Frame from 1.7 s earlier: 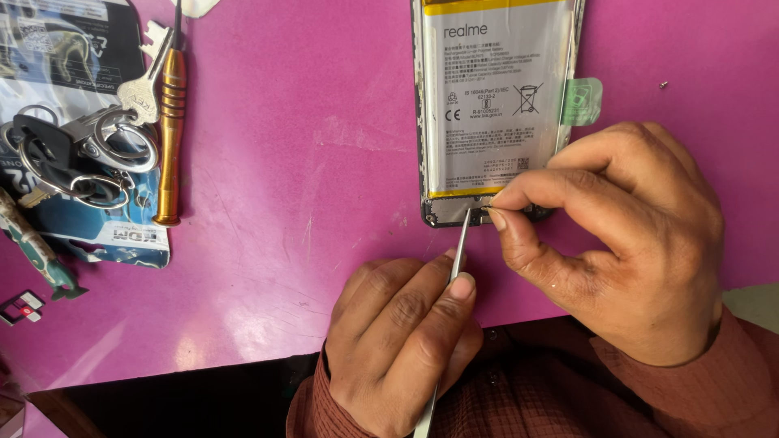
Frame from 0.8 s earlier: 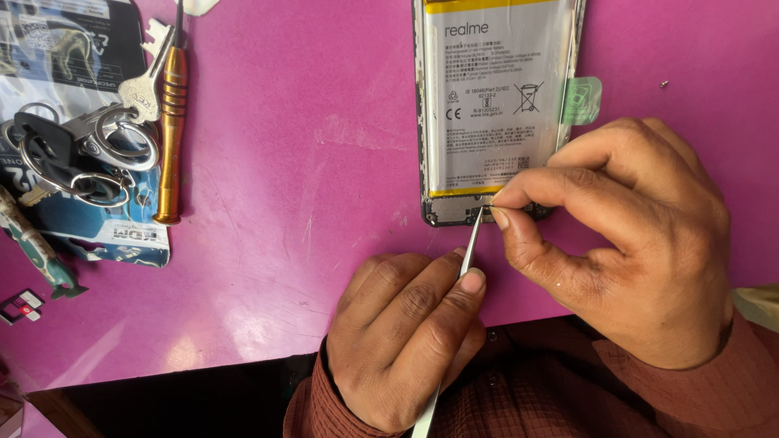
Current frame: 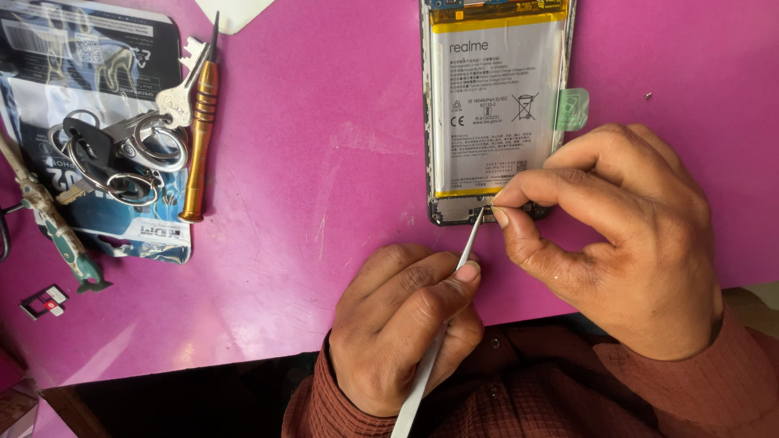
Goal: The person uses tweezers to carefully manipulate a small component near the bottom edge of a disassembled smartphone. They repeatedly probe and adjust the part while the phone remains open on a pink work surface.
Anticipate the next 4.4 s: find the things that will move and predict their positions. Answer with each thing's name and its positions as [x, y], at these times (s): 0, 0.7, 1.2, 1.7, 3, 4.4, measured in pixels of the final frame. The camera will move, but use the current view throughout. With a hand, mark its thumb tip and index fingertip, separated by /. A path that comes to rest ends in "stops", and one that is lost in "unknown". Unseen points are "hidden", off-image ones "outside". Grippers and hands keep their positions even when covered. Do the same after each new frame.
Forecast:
left hand: [461, 273]/[463, 278] [465, 275]/[462, 280] [465, 271]/[461, 278] [466, 274]/[459, 284] [465, 275]/[452, 290] [470, 269]/[464, 284]

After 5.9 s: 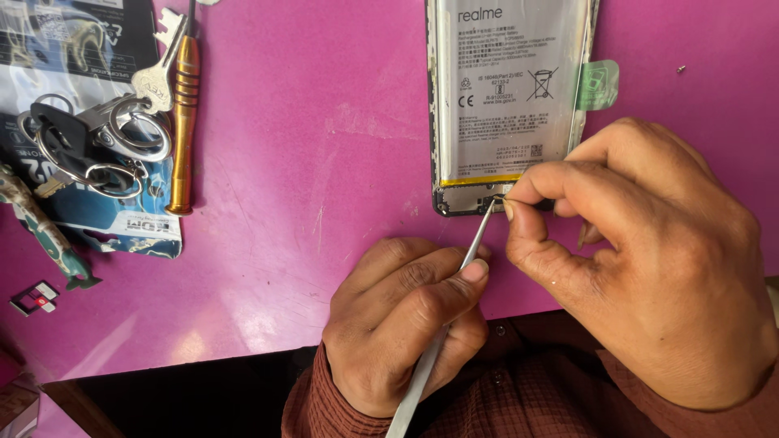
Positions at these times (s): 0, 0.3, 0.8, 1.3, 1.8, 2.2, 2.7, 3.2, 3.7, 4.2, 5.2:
silver metal tweezers: [443, 325] [444, 324] [442, 323] [443, 323] [443, 324] [445, 323] [441, 321] [441, 321] [439, 324] [437, 333] [423, 332]
left hand: [472, 267]/[468, 276] [472, 267]/[471, 274] [472, 262]/[471, 273] [473, 271]/[474, 274] [475, 260]/[472, 275] [480, 268]/[473, 275] [485, 271]/[470, 273] [482, 273]/[470, 273] [476, 274]/[467, 279] [469, 281]/[465, 282] [465, 278]/[430, 273]
right hand: [505, 206]/[522, 186] [503, 206]/[520, 187] [505, 206]/[523, 187] [505, 209]/[525, 186] [502, 208]/[526, 185] [502, 203]/[523, 181] [505, 206]/[525, 183] [504, 209]/[524, 188] [511, 209]/[523, 186] [518, 219]/[528, 186] [514, 280]/[503, 212]

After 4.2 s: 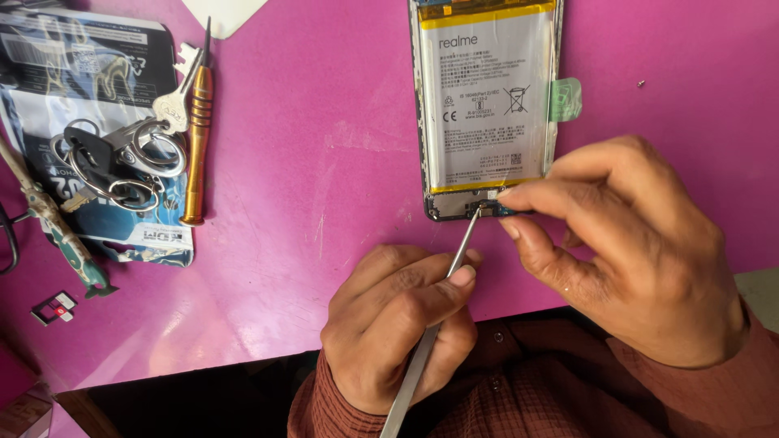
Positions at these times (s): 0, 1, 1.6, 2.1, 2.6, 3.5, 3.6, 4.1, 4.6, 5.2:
left hand: [460, 280]/[456, 279] [456, 276]/[424, 273] [471, 274]/[455, 255] [466, 271]/[458, 252] stops
right hand: [504, 222]/[511, 191] [504, 279]/[491, 217] [506, 273]/[498, 213] [509, 269]/[495, 217] [510, 268]/[494, 219] unknown

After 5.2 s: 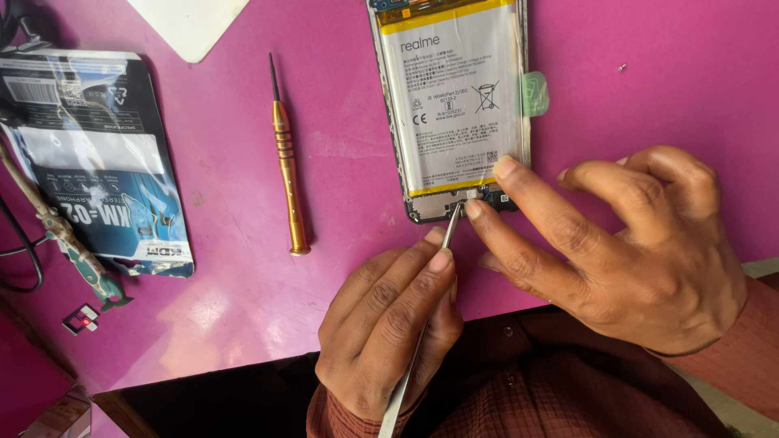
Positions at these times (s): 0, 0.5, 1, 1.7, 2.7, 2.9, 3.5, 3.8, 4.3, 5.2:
right hand: [514, 241]/[482, 209] [517, 238]/[478, 205] [509, 242]/[482, 210] [494, 259]/[485, 209] [495, 259]/[486, 207] [496, 258]/[486, 206] [496, 258]/[488, 207] [495, 258]/[488, 209] [499, 251]/[486, 210] [492, 250]/[488, 198]

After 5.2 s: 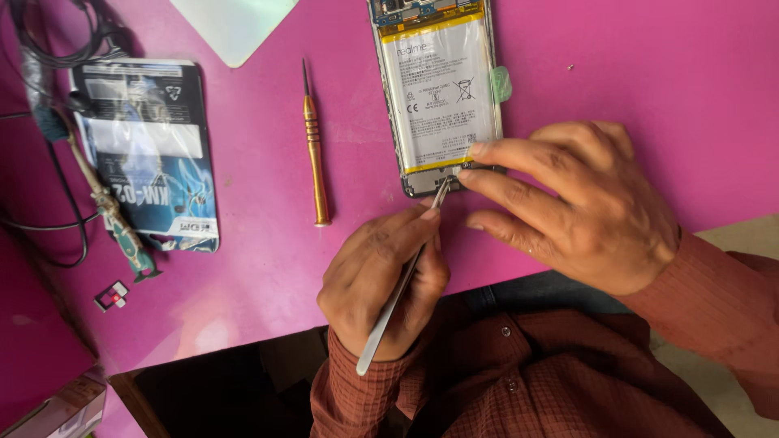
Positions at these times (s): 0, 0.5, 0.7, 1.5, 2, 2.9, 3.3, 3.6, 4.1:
silver metal tweezers: [403, 279] [421, 272] [413, 278] [411, 271] [354, 267] outside [433, 400] [437, 396] [430, 377]
left hand: [431, 226]/[427, 212] [443, 227]/[442, 214] [437, 232]/[436, 222] [447, 240]/[438, 225] [395, 221]/[380, 232] [471, 374]/[451, 398] [454, 334]/[434, 360] [462, 334]/[440, 359] [451, 323]/[430, 348]
right hand: [477, 228]/[471, 181] [486, 199]/[473, 163] [492, 194]/[476, 162] [487, 174]/[499, 162] [470, 176]/[496, 179] [522, 378]/[499, 320] [492, 343]/[475, 293] [491, 351]/[476, 293] [484, 346]/[470, 287]

